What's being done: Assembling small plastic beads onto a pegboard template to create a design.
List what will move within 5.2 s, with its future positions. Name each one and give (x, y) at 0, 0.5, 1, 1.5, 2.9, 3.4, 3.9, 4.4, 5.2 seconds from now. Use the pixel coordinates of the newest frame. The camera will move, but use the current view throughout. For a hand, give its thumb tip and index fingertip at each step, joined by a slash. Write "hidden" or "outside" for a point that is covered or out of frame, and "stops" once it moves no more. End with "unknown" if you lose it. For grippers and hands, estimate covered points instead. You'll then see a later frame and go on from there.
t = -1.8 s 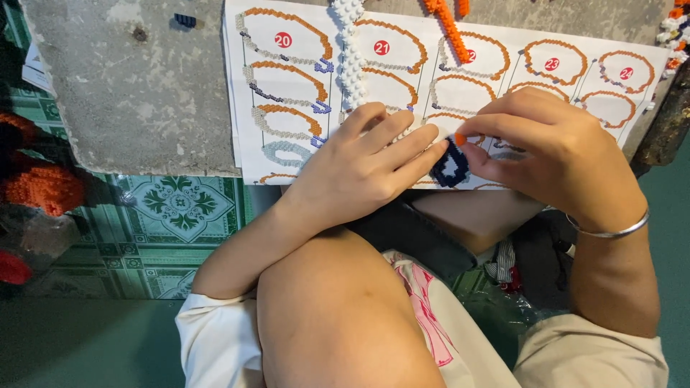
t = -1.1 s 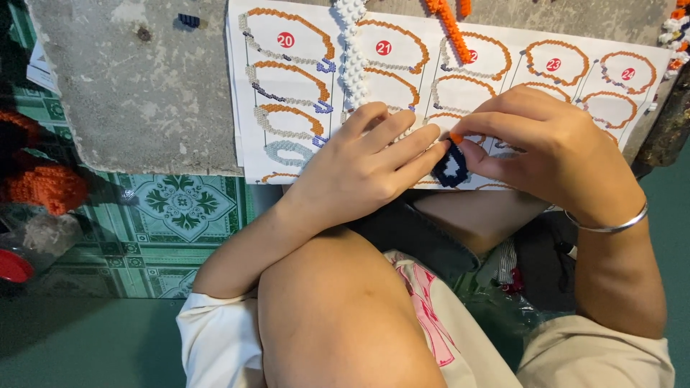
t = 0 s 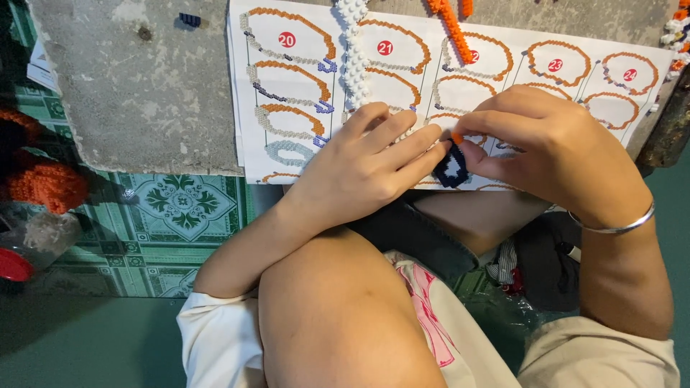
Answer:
curved white, orange and navy block assembly: (354, 81) (354, 81) (353, 81) (354, 82) (353, 83) (353, 84) (335, 78) (327, 82) (331, 81)
small orange block: (457, 138) (457, 138) (455, 138) (454, 138) hidden hidden (457, 134) (421, 150) (411, 134)
left hand: (430, 145)/(436, 147) (431, 146)/(436, 146) (434, 150)/(437, 146) (437, 149)/(427, 152) (441, 149)/(422, 155) (438, 150)/(425, 151) (395, 145)/(413, 140) (389, 182)/(378, 135) (409, 179)/(392, 139)
right hand: (465, 143)/(462, 133) (468, 142)/(463, 133) (467, 148)/(459, 131) (465, 145)/(475, 147) (465, 141)/(480, 153) (474, 149)/(475, 162) (470, 143)/(474, 146) (424, 154)/(427, 144) (415, 145)/(419, 142)

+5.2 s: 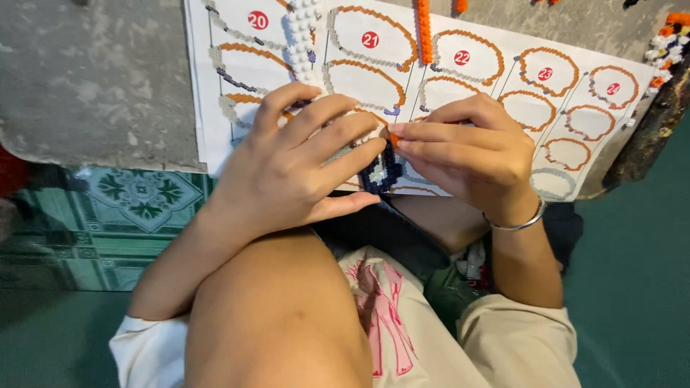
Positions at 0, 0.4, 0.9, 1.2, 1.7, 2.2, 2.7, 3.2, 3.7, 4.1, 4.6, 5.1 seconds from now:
left hand: (387, 188)/(373, 143) (378, 189)/(367, 142) (370, 192)/(365, 142) (371, 191)/(366, 141) (370, 192)/(365, 140) (371, 193)/(364, 140) (369, 194)/(365, 141) (364, 191)/(368, 141) (367, 190)/(364, 142) (368, 190)/(362, 143) (364, 195)/(361, 141) (364, 194)/(360, 140)
right hand: (397, 151)/(402, 148) (393, 150)/(397, 147) (393, 149)/(397, 151) (392, 150)/(400, 155) (392, 152)/(395, 152) (390, 151)/(393, 151) (391, 152)/(395, 154) (394, 152)/(400, 153) (378, 170)/(406, 166) (401, 144)/(411, 140) (401, 133)/(403, 125) (386, 138)/(391, 128)

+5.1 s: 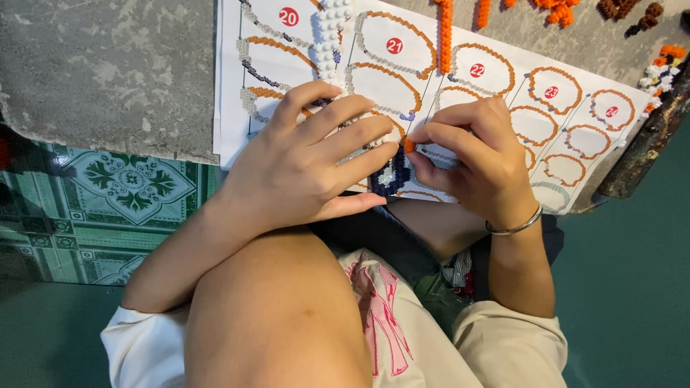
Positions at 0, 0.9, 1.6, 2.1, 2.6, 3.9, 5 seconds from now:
curved white, orange and navy block assembly: (328, 69) (327, 69) (328, 69) (329, 69) (325, 68) (350, 86) (344, 84)
small orange block: (409, 144) (408, 146) (407, 146) (408, 144) (405, 142) (472, 121) (471, 120)
left hand: (384, 195)/(387, 143) (383, 195)/(385, 143) (384, 195)/(386, 143) (383, 193)/(385, 147) (393, 197)/(383, 155) (235, 57)/(267, 37) (240, 19)/outside
right hand: (408, 142)/(415, 133) (407, 143)/(413, 133) (410, 143)/(414, 134) (413, 152)/(415, 141) (421, 153)/(427, 142) (469, 167)/(496, 135) (623, 8)/outside

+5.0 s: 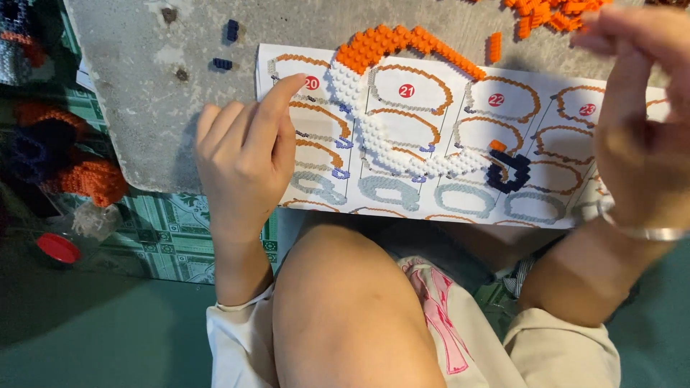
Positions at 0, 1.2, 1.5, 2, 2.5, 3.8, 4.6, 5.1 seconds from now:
curved white, orange and navy block assembly: (367, 127) (367, 127) (375, 117) (375, 112) (373, 114) (376, 129) (377, 126) (370, 124)
small orange block: (497, 145) (497, 145) (511, 158) (474, 170) (472, 171) (473, 169) (499, 142) (495, 138)
small orange block: hidden hidden (566, 106) (500, 167) (480, 167) (483, 161) (505, 131) (500, 127)
left hand: (274, 101)/(298, 79) (371, 161)/(386, 153) (479, 178)/(494, 161) (443, 184)/(467, 178) (434, 183)/(459, 181) (285, 131)/(288, 112) (337, 175)/(345, 177) (332, 175)/(344, 179)
right hand: (643, 40)/(610, 25) (542, 31)/(581, 43) (558, 113)/(569, 112) (513, 178)/(504, 176) (498, 174)/(491, 180) (447, 219)/(511, 181) (494, 177)/(530, 152) (492, 173)/(528, 145)

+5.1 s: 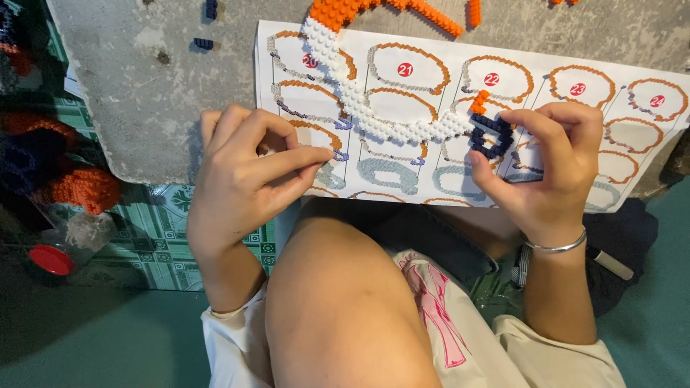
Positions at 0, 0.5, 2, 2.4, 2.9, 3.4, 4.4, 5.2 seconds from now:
right hand: (478, 145)/(510, 112) (476, 143)/(492, 109) (477, 143)/(492, 110) (478, 147)/(506, 113) (479, 144)/(505, 101) (480, 141)/(492, 102) stops

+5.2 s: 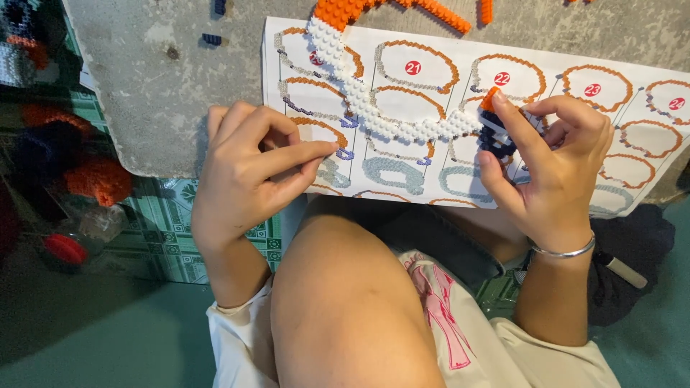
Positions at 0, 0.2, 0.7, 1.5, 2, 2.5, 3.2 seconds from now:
curved white, orange and navy block assembly: (357, 95) (357, 95) (356, 96) (348, 97) (355, 97) (355, 97) (404, 137)
small orange block: (487, 106) (487, 106) (490, 108) (472, 133) (475, 128) stops
small orange block: (494, 93) (493, 94) (496, 96) (480, 122) (483, 117) stops
small orange block: hidden hidden hidden (538, 103) (547, 111) (474, 172) (435, 93)
left hand: (317, 147)/(332, 150) (318, 147)/(334, 149) (256, 156)/(323, 149) (419, 147)/(437, 143) (318, 101)/(328, 71) (446, 194)/(468, 151) (421, 86)/(414, 94)
right hand: (488, 143)/(498, 101) (488, 144)/(498, 102) (512, 47)/(538, 20) (525, 113)/(542, 87) (550, 111)/(562, 105) (472, 167)/(538, 162) (484, 138)/(503, 117)

